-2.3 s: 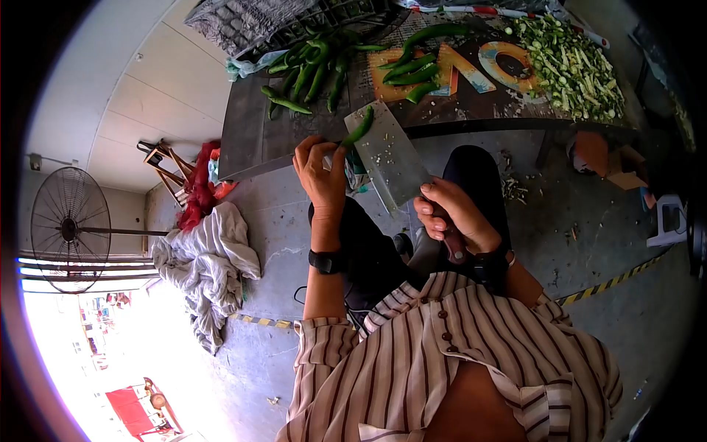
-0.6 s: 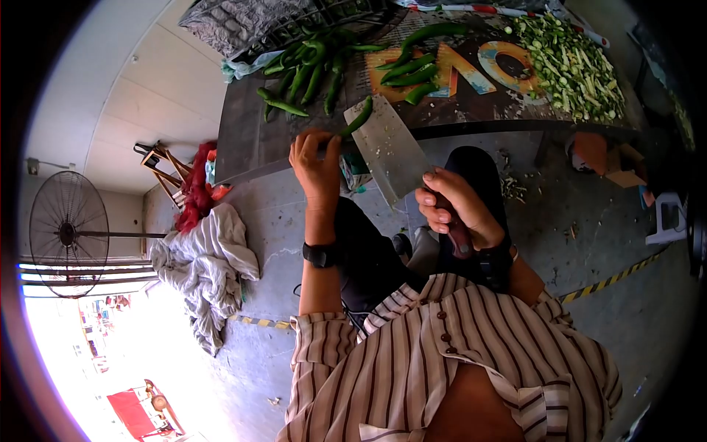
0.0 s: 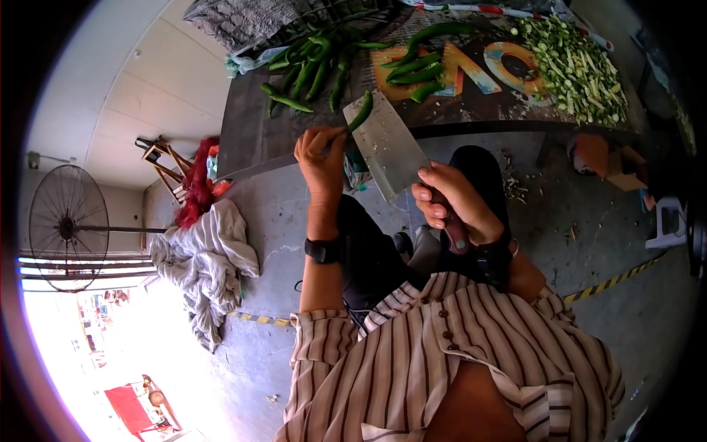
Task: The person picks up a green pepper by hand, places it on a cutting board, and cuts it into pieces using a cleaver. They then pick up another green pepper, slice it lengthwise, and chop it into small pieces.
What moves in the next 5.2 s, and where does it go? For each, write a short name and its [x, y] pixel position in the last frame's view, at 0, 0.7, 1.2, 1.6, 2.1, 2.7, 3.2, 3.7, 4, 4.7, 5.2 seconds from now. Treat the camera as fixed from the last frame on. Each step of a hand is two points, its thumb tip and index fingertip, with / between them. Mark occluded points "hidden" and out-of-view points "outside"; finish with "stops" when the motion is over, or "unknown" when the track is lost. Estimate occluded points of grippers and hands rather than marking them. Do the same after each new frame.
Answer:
cleaver with reddish wooden handle: [395, 158] [393, 162] [391, 166] [391, 166] [484, 134] [479, 136] [477, 132] [482, 134] [478, 133] [483, 136] [482, 137]
curved green pepper: [361, 115] [356, 118] [360, 118] [359, 118] [386, 111] [381, 102] [337, 92] [365, 79] [373, 88] [369, 92] [389, 94]
left hand: [339, 136]/[339, 130] [332, 141]/[330, 137] [332, 140]/[331, 136] [332, 139]/[330, 137] [354, 127]/[350, 114] [347, 129]/[342, 120] [309, 123]/[305, 117] [326, 111]/[327, 104] [335, 112]/[339, 105] [330, 113]/[329, 105] [356, 126]/[358, 116]

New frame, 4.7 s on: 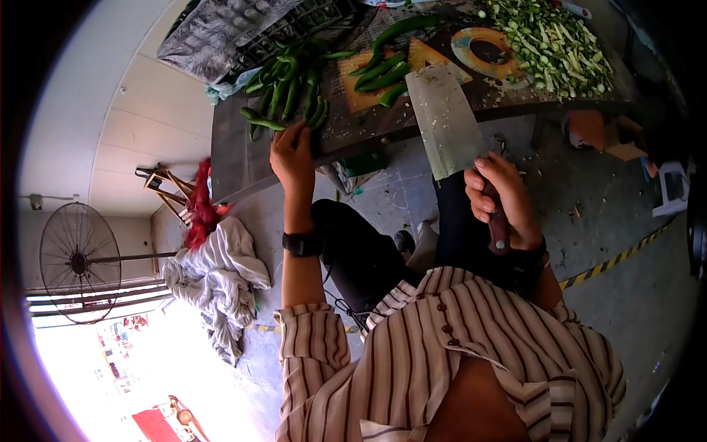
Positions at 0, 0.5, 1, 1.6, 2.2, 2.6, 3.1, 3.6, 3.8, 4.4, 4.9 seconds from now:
cleaver with reddish wooden handle: [451, 134] [451, 134] [453, 135] [458, 134] [477, 135] [479, 135] [475, 134] [476, 135] [477, 135] [472, 137] [452, 150]
curved green pepper: [320, 115] [333, 116] [324, 119] [355, 105] [338, 105] [326, 105] stops
slender green pepper: [380, 70] [380, 70] [380, 70] [380, 70] [380, 70] [380, 70] [350, 73] [323, 63] [368, 106] [352, 92] [340, 101]
left hand: [305, 130]/[303, 122] [330, 140]/[330, 130] [315, 135]/[314, 126] [336, 128]/[337, 117] [344, 103]/[344, 87] [369, 90]/[370, 80] [338, 94]/[332, 87] [311, 93]/[307, 82] [334, 111]/[341, 100] [338, 118]/[337, 105] [331, 126]/[328, 117]
right hand: [479, 158]/[480, 170] [479, 159]/[478, 170] [481, 159]/[481, 170] [485, 160]/[482, 170] [501, 162]/[496, 172] [504, 162]/[495, 168] [502, 161]/[492, 166] [500, 159]/[490, 165] [501, 160]/[493, 166] [496, 160]/[491, 169] [484, 172]/[477, 179]

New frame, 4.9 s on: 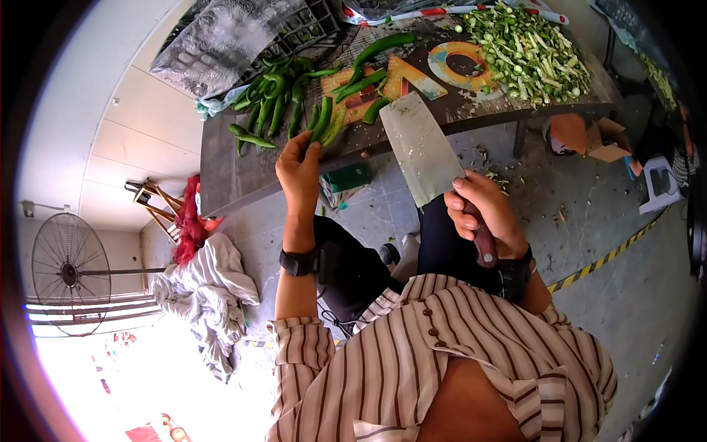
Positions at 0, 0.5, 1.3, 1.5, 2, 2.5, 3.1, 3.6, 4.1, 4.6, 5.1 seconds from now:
cleaver with reddish wooden handle: [426, 160] [399, 149] [399, 179] [398, 179] [399, 169] [455, 150] [470, 147] [456, 147] [430, 153] [394, 173] [399, 170]
slender green pepper: [323, 118] [320, 124] [339, 124] [341, 129] [340, 125] [319, 95] [311, 118] stops
long green pepper: [362, 84] [362, 84] [362, 84] [362, 84] [362, 84] [362, 84] [375, 77] [329, 71] [348, 97] stops
short green pepper: [374, 109] [353, 100] [351, 94] [351, 94] [351, 94] [351, 94] [351, 94] [351, 94] [327, 117] [339, 122] [351, 122]
left hand: [314, 142]/[311, 133] [313, 149]/[309, 140] [328, 146]/[325, 136] [329, 150]/[326, 138] [327, 148]/[325, 137] [306, 116]/[302, 105] [357, 86]/[359, 74] [323, 88]/[319, 79] [322, 133]/[317, 125] [330, 140]/[327, 129] [337, 142]/[333, 126]
right hand: [458, 179]/[452, 187] [426, 160]/[425, 171] [432, 199]/[434, 213] [426, 200]/[433, 213] [428, 196]/[434, 209] [478, 175]/[474, 185] [492, 173]/[484, 183] [481, 174]/[474, 184] [451, 181]/[448, 190] [419, 200]/[428, 213] [426, 194]/[433, 204]

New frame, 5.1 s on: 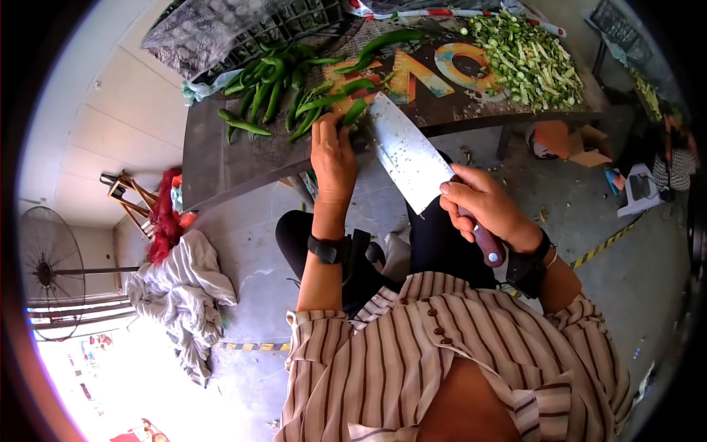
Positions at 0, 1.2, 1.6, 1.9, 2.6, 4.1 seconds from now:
cleaver with reddish wooden handle: [415, 162] [396, 86] [363, 83] [365, 84] [388, 74] [400, 90]
short green pepper: [353, 113] [357, 104] [358, 105] [361, 107] [360, 106] [368, 116]
right hand: [443, 188]/[447, 198] [416, 124]/[422, 132] [370, 118]/[378, 122] [372, 122]/[380, 124] [397, 108]/[404, 113] [409, 119]/[414, 127]

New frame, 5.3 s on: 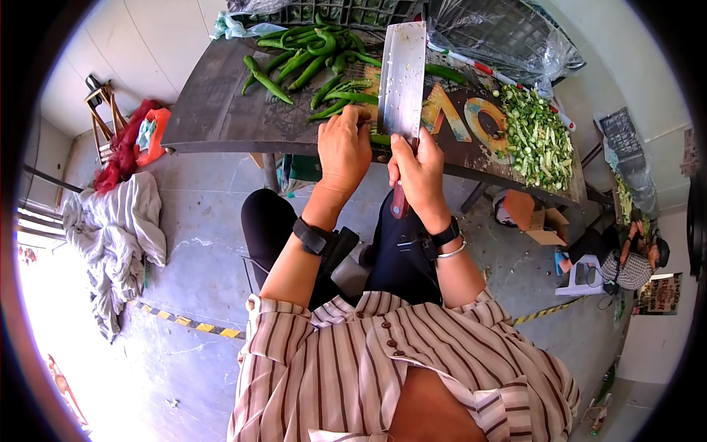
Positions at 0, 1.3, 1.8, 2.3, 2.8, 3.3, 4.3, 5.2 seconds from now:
cleaver with reddish wooden handle: [401, 94] [404, 91] [461, 102] [442, 100] [469, 176] [446, 174] [503, 166] [502, 159]
right hand: [392, 136]/[394, 140] [395, 132]/[403, 141] [444, 132]/[447, 139] [429, 131]/[433, 138] [475, 208]/[470, 216] [458, 200]/[455, 206] [506, 189]/[504, 194] [503, 176]/[500, 181]

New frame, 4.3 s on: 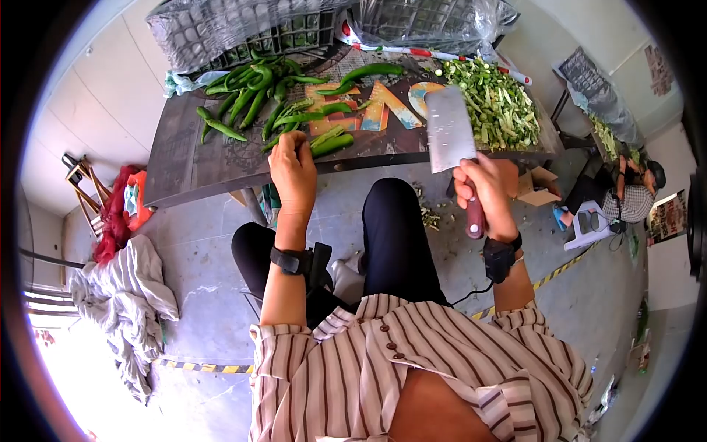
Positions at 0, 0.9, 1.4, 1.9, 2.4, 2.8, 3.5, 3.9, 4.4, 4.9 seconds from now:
cleaver with reddish wooden handle: [453, 139] [453, 133] [431, 150] stops
short green pepper: [333, 145] [332, 144] [333, 144] [338, 142] [352, 122] [350, 126] [352, 136] [350, 127] [350, 137] [351, 138]
left hand: [304, 144]/[303, 139] [304, 143]/[301, 139] [309, 144]/[304, 137] [342, 151]/[328, 129] [353, 135]/[345, 116] [346, 140]/[342, 123] [341, 142]/[338, 124] [340, 135]/[337, 119] [337, 143]/[333, 130] [338, 145]/[333, 130]
right hand: [462, 160]/[462, 165] [458, 148]/[458, 154] [446, 171]/[444, 178] stops

